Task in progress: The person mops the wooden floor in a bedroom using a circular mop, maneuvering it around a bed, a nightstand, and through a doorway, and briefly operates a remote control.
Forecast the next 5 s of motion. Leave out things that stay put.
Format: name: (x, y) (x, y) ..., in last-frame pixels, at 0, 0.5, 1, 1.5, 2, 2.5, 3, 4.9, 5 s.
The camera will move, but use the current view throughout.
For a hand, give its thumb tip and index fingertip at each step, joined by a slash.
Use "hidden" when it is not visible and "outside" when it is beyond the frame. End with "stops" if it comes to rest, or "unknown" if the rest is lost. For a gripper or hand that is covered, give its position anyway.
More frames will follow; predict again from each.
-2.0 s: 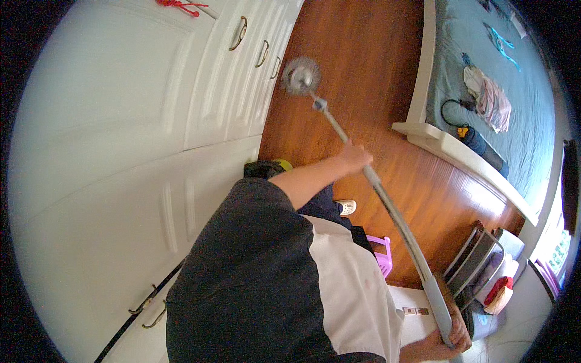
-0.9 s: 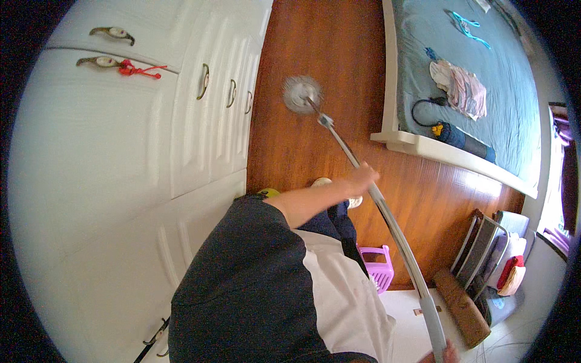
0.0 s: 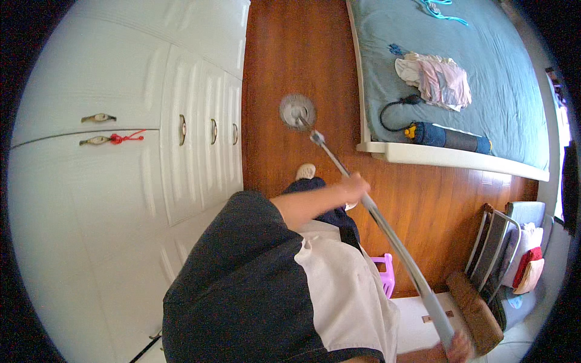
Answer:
round spin mop with metal pole: (369, 203) (354, 179) (291, 78) (295, 106) (287, 97) (281, 94) (330, 238) (325, 82) (323, 80)
left hand: (358, 195)/(359, 194) (350, 182)/(351, 179) (305, 94)/(306, 93) (308, 120)/(308, 118) (300, 110)/(299, 108) (293, 108)/(296, 108) (325, 224)/(329, 225) (325, 96)/(327, 97) (323, 92)/(325, 93)

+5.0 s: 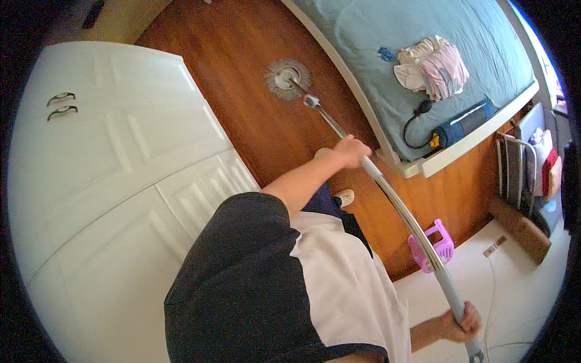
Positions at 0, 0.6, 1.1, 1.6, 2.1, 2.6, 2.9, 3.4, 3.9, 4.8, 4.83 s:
round spin mop with metal pole: (371, 169) (385, 234) (375, 172) (393, 214) (406, 274) (294, 137) (348, 189) (269, 131) (313, 154) (260, 48) (268, 47)
left hand: (359, 161)/(361, 160) (375, 223)/(378, 218) (363, 166)/(365, 163) (379, 201)/(382, 200) (396, 264)/(397, 261) (303, 137)/(304, 132) (339, 186)/(342, 184) (279, 132)/(279, 131) (316, 154)/(321, 150) (267, 59)/(269, 57) (274, 60)/(276, 58)
right hand: (480, 324)/(468, 328) outside (480, 333)/(469, 335) (456, 353)/(447, 354) outside (478, 268)/(464, 278) (507, 347)/(498, 346) (469, 258)/(455, 271) (522, 325)/(504, 337) (461, 31)/(459, 46) (477, 34)/(476, 49)

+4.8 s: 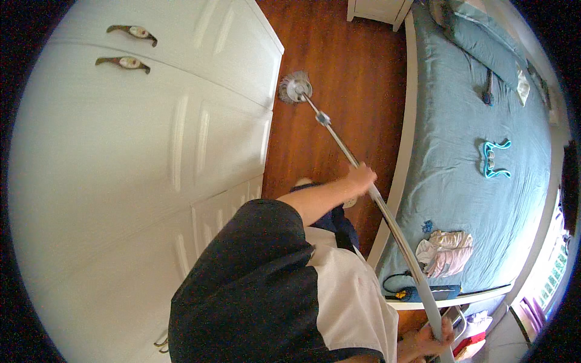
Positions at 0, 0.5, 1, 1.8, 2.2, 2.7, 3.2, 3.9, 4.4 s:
round spin mop with metal pole: (375, 193) (359, 133) (372, 179) (362, 243) (376, 277) (374, 131) (343, 315) (397, 162) (338, 305)
left hand: (364, 184)/(367, 181) (350, 137)/(355, 137) (358, 177)/(364, 175) (350, 227)/(354, 230) (366, 260)/(370, 263) (362, 135)/(365, 135) (338, 298)/(342, 299) (386, 162)/(389, 163) (332, 291)/(335, 289)
right hand: (454, 333)/(445, 337) (462, 310)/(449, 314) outside outside unknown

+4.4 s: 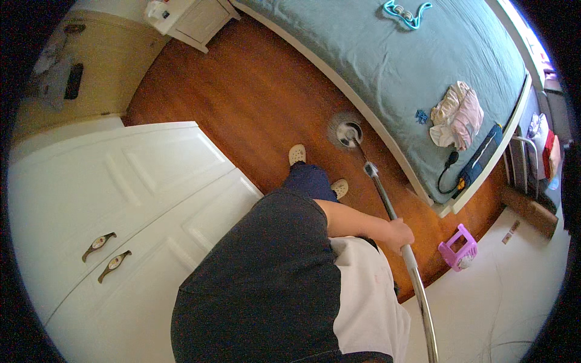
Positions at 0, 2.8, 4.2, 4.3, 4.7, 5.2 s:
round spin mop with metal pole: (409, 258) (407, 269) (441, 304) (440, 305) (432, 304) (440, 308)

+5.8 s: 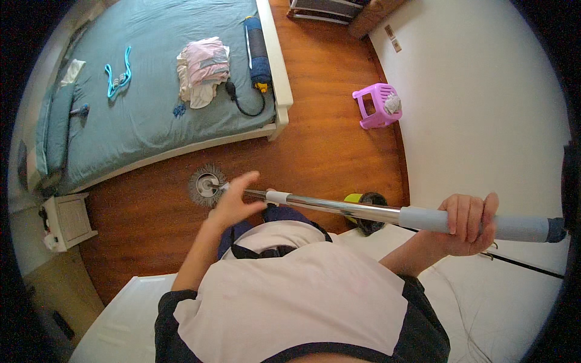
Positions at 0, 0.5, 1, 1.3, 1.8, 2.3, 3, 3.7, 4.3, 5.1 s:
round spin mop with metal pole: (277, 197) (260, 192) (289, 205) (211, 211) (160, 247) (147, 183) (82, 176) (64, 197) (65, 224) (77, 230)
left hand: (263, 199)/(259, 179) (248, 199)/(245, 190) (294, 204)/(289, 202) (228, 204)/(226, 201) (186, 234)/(184, 234) (173, 174)/(172, 172) (105, 167)/(102, 169) (76, 193)/(75, 193) (80, 214)/(79, 215) (98, 219)/(98, 222)
right hand: (493, 228)/(487, 222) (442, 185)/(436, 183) (500, 243)/(491, 248) (412, 190)/(410, 200) (141, 181)/(160, 190) (156, 134)/(171, 169) (47, 121)/(53, 133) unknown

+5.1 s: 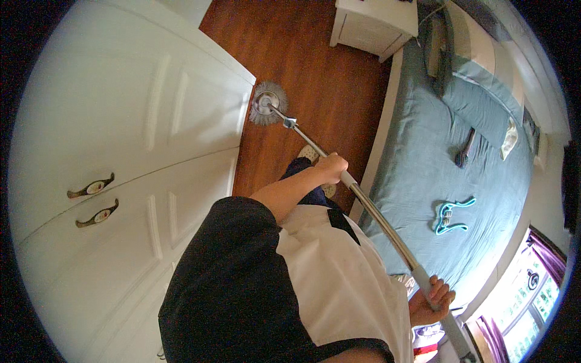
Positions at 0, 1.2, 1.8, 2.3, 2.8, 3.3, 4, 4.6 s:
round spin mop with metal pole: (348, 180) (276, 13) outside outside outside outside outside outside
left hand: (340, 175)/(337, 173) (279, 41)/(280, 41) (275, 19)/(273, 19) (263, 0)/outside outside outside outside outside
right hand: (451, 297)/(440, 305) outside outside outside outside outside outside outside

